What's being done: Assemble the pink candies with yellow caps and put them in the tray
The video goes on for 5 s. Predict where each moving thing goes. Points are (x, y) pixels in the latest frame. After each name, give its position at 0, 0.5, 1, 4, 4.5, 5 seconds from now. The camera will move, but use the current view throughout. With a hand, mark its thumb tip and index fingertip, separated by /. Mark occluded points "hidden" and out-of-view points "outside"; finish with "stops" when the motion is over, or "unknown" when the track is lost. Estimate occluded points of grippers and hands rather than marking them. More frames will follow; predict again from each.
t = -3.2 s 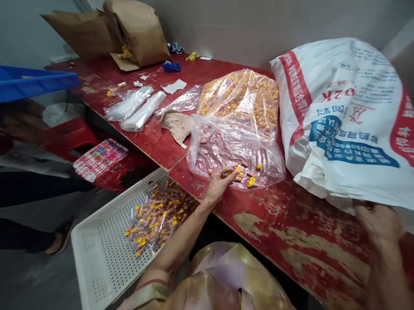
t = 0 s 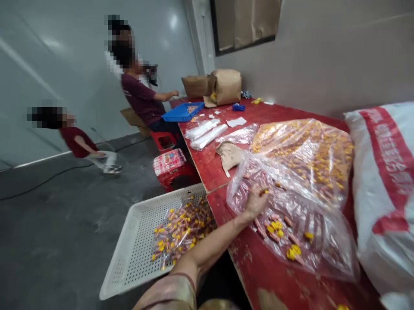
pink candy with yellow cap: (265, 191) (302, 273) (313, 297) hidden hidden (324, 299)
pink candy with yellow cap: hidden hidden hidden (270, 217) (273, 225) (304, 271)
left hand: (269, 193)/(270, 188) (322, 294)/(316, 275) outside/(325, 299) (267, 222)/(269, 216) (267, 227)/(267, 221) (299, 275)/(296, 262)

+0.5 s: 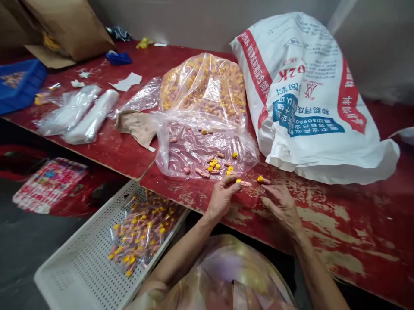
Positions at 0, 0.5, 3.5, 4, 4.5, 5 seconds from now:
pink candy with yellow cap: (243, 183) (251, 189) hidden hidden (256, 186) (256, 186)
pink candy with yellow cap: hidden hidden (205, 163) (207, 166) (232, 180) (240, 189)
left hand: (241, 184)/(238, 177) (250, 191)/(246, 185) (204, 168)/(203, 163) (202, 171)/(200, 167) (229, 184)/(227, 178) (235, 191)/(235, 184)

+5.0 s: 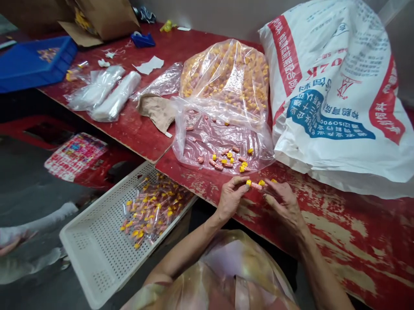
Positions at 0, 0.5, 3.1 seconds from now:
pink candy with yellow cap: (254, 184) (254, 183) (272, 181)
clear plastic tube: (269, 192) (274, 188) (277, 184)
left hand: (250, 186)/(249, 179) (252, 186)/(250, 181) (254, 173)/(250, 168)
right hand: (269, 195)/(268, 182) (274, 191)/(283, 188) (332, 170)/(332, 169)

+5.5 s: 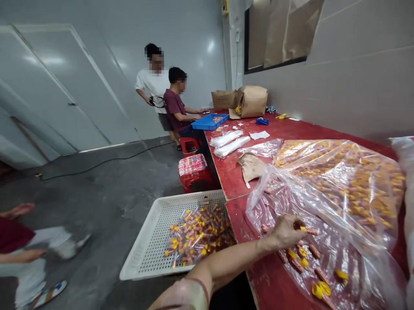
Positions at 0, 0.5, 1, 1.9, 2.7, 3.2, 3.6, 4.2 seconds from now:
pink candy with yellow cap: (309, 230) (305, 254) outside hidden hidden hidden hidden hidden
pink candy with yellow cap: hidden hidden hidden hidden (305, 236) (309, 265) outside outside
left hand: (307, 235)/(308, 229) (312, 261)/(304, 250) outside (317, 218)/(321, 219) (308, 232)/(304, 230) (314, 268)/(308, 260) outside outside

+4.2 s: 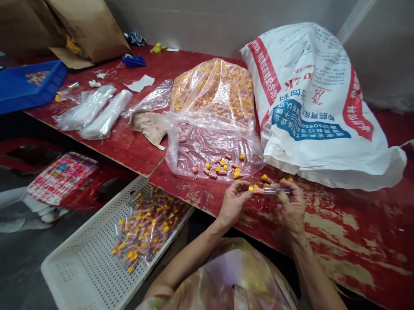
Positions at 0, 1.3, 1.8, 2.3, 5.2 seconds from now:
pink candy with yellow cap: hidden hidden (221, 154) (232, 164) hidden
left hand: (254, 192)/(250, 186) (229, 139)/(231, 139) (223, 157)/(221, 154) (232, 167)/(228, 163) (217, 166)/(216, 163)

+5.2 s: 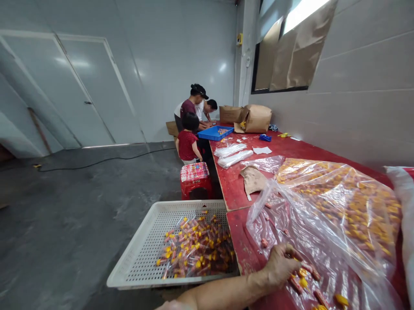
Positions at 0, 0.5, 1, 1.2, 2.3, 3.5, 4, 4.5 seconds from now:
pink candy with yellow cap: (305, 266) (329, 307) outside outside outside outside hidden hidden
pink candy with yellow cap: hidden hidden hidden hidden hidden (323, 277) outside outside
left hand: (303, 268)/(302, 262) outside/(328, 304) outside outside unknown

